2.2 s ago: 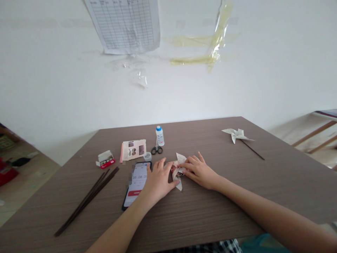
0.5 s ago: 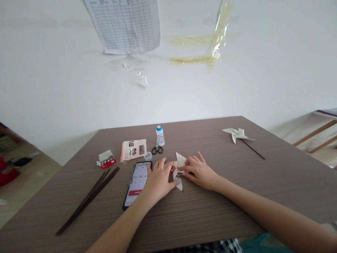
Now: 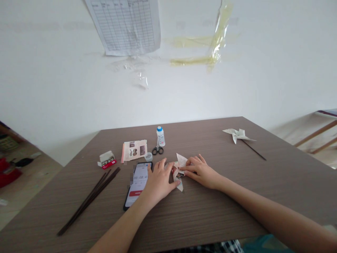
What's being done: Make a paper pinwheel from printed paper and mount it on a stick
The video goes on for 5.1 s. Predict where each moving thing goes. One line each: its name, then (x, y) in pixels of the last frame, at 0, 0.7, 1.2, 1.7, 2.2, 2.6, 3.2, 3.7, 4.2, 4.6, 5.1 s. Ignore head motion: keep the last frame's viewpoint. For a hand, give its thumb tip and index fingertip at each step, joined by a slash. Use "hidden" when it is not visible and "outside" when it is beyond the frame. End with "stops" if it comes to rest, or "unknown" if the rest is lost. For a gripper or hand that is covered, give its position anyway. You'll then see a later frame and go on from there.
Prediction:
right hand: (182, 172)/(176, 171) (181, 172)/(178, 172) (182, 169)/(182, 175) (180, 173)/(177, 172) (182, 171)/(180, 175) (182, 170)/(179, 174) (181, 171)/(177, 172) (182, 168)/(181, 175) (181, 169)/(178, 173) stops

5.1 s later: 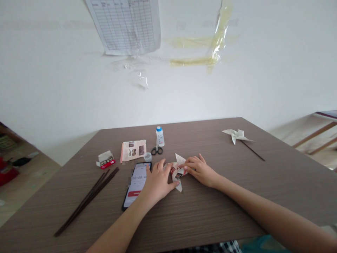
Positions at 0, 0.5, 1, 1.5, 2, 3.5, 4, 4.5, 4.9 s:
printed paper pinwheel: (178, 171) (177, 172) (178, 172) (178, 171) (178, 171) (179, 164) stops
right hand: (182, 167)/(176, 170) (180, 171)/(176, 173) (182, 167)/(179, 174) (181, 170)/(178, 174) (183, 164)/(181, 171) (191, 165)/(182, 165) (189, 166)/(183, 167) (185, 166)/(176, 163) (182, 166)/(177, 164)

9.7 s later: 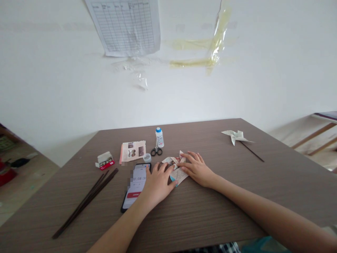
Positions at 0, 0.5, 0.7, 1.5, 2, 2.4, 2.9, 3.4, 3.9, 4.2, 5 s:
white glue bottle with blue top: (159, 138) (159, 138) (159, 138) (159, 138) (159, 138) (159, 138) (159, 138) (157, 137) (159, 138) (169, 140) (185, 151)
left hand: (173, 181)/(175, 167) (173, 181)/(176, 167) (173, 181)/(175, 167) (172, 180)/(173, 165) (171, 181)/(173, 166) (171, 182)/(172, 166) (169, 181)/(171, 166) (166, 182)/(168, 166) (165, 183)/(167, 167) (166, 182)/(168, 167) (169, 181)/(170, 167)
right hand: (180, 168)/(174, 166) (182, 165)/(175, 163) (183, 169)/(177, 166) (183, 173)/(174, 169) (183, 173)/(174, 169) (183, 170)/(174, 164) (174, 145)/(170, 137) (157, 143)/(156, 134) (156, 143)/(157, 138) (166, 146)/(166, 139) (181, 157)/(182, 150)

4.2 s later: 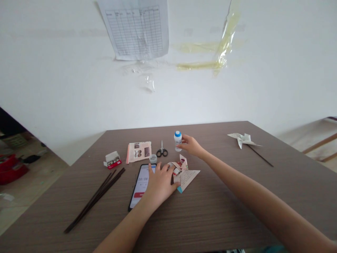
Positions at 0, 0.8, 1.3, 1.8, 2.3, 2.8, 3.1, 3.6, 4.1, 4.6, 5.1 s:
white glue bottle with blue top: (178, 141) (194, 153) (195, 153) (194, 153) (195, 150) (197, 149) (197, 149) (198, 151) (200, 150) (193, 160) (189, 160)
left hand: (175, 183)/(176, 168) (178, 182)/(178, 168) (178, 183)/(178, 169) (177, 183)/(176, 169) (177, 182)/(177, 169) (177, 182)/(178, 168) (177, 182)/(178, 168) (179, 181)/(179, 167) (182, 183)/(181, 170) stops
right hand: (174, 147)/(174, 141) (190, 158)/(190, 152) (192, 159)/(193, 152) (192, 158)/(192, 151) (193, 155)/(192, 146) (195, 152)/(194, 146) (195, 152)/(189, 151) (201, 158)/(189, 149) (193, 156)/(191, 150) (185, 164)/(191, 166) (182, 168)/(188, 165)

